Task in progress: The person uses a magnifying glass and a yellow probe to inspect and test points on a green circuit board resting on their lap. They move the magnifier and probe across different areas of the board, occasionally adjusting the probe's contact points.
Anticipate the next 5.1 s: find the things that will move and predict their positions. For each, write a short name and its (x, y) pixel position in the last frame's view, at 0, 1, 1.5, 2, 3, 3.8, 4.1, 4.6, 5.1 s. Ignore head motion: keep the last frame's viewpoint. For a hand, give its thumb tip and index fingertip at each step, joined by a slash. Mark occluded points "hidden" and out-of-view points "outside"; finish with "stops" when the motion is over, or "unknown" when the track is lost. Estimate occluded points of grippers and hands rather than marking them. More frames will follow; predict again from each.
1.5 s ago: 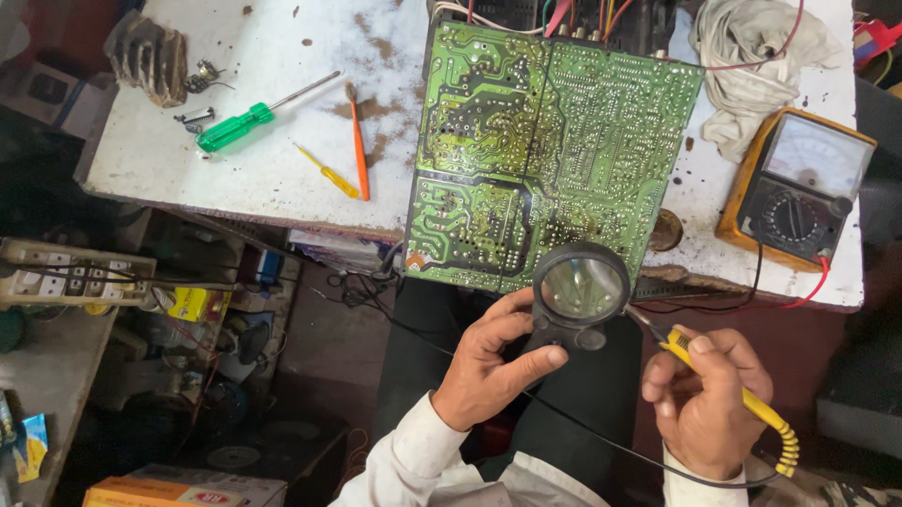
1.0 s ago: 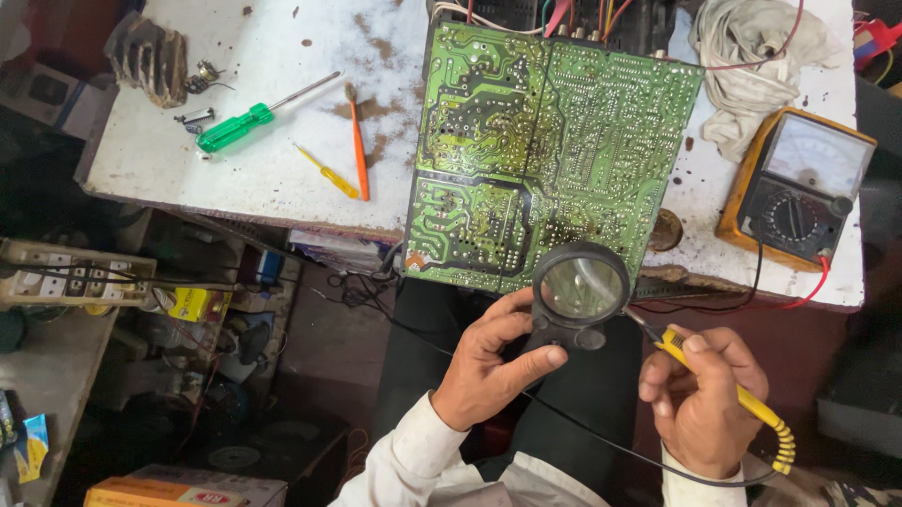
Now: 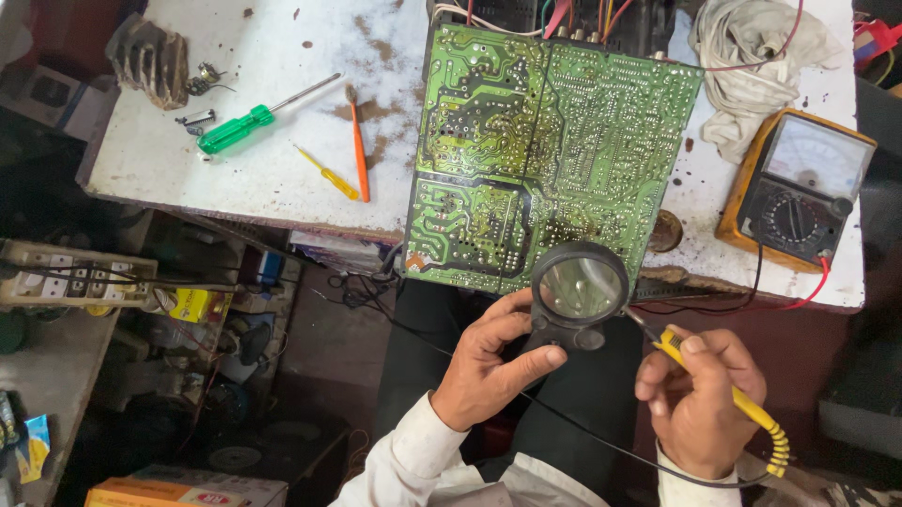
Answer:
black magnifying glass: (576, 306) (556, 300) (559, 301) (567, 303) stops
yellow soldering iron: (684, 358) (746, 345) (749, 372) (680, 356) stops
right hand: (694, 340)/(680, 342) (761, 331)/(751, 347) (772, 364)/(747, 369) (696, 343)/(676, 342) (685, 340)/(666, 342) stops

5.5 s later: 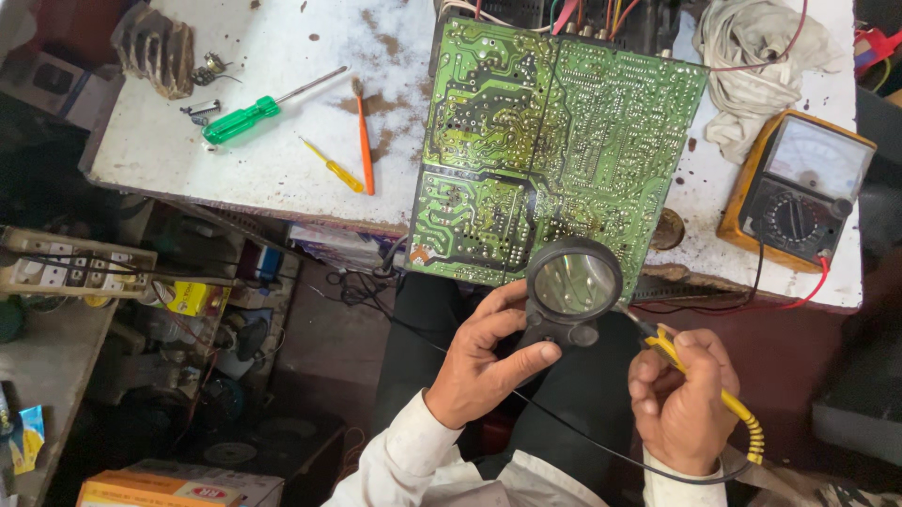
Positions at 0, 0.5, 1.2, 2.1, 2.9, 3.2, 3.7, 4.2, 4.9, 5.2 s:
yellow soldering iron: (676, 353) (680, 356) (675, 357) (669, 362) (669, 363) (671, 365) (666, 366) stops

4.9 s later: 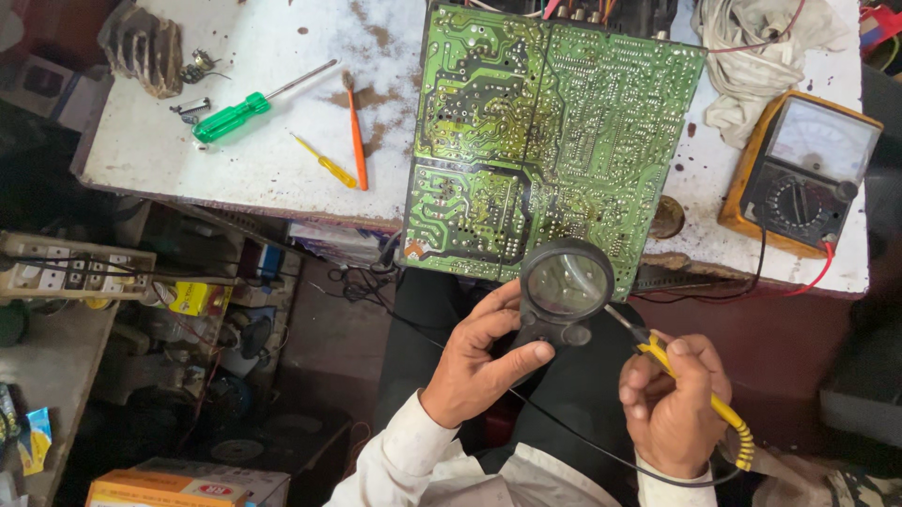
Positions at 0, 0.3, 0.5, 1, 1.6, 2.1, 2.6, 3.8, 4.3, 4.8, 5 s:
black magnifying glass: (562, 301) (563, 304) (563, 305) (563, 303) (548, 315) (537, 335) (500, 361) (249, 370) (286, 338) (323, 222) (353, 195)
yellow soldering iron: (665, 361) (664, 361) (664, 361) (681, 363) (700, 369) (702, 345) (600, 321) (115, 122) stops
orange toothbrush: (357, 132) (357, 132) (357, 132) (357, 132) (357, 132) (357, 132) (357, 132) hidden (239, 214) (578, 280) (631, 245)
left hand: (547, 354)/(550, 327) (548, 356)/(551, 333) (547, 357)/(553, 333) (548, 354)/(551, 331) (533, 363)/(540, 340) (519, 382)/(527, 359) (482, 402)/(494, 392) (262, 396)/(275, 379) (302, 370)/(315, 354) (390, 272)/(362, 248) (418, 252)/(386, 221)
right hand: (681, 345)/(661, 346) (677, 346)/(659, 346) (677, 345)/(657, 346) (698, 348)/(677, 347) (725, 371)/(702, 351) (728, 351)/(701, 338) (624, 327)/(602, 297) (290, 133)/(302, 92) (254, 251)/(265, 245) (583, 294)/(588, 286) (607, 266)/(615, 293)

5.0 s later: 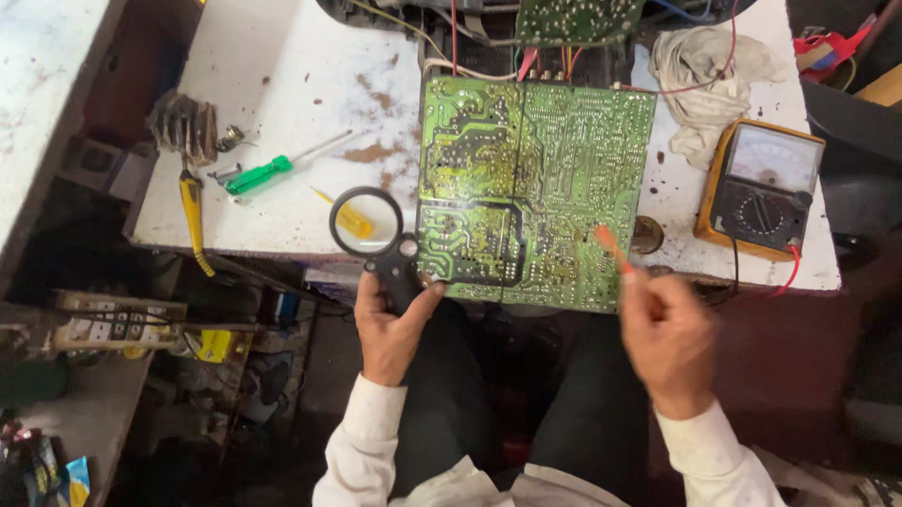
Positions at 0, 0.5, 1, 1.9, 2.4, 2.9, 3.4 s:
black magnifying glass: (381, 244) (381, 247) (382, 247) (384, 244) (361, 295) (401, 379) (409, 379)
orange toothbrush: (627, 269) (598, 264) (640, 241) (610, 265) (674, 325) (596, 335) (607, 296)
left hand: (439, 288)/(410, 263) (443, 288)/(415, 269) (447, 289)/(416, 270) (449, 283)/(420, 264) (427, 325)/(402, 309) (445, 413)/(424, 388) (450, 419)/(435, 399)
right hand: (606, 288)/(616, 312) (586, 287)/(606, 311) (621, 263)/(637, 295) (619, 278)/(633, 299) (663, 345)/(667, 352) (609, 359)/(616, 348) (615, 312)/(623, 332)

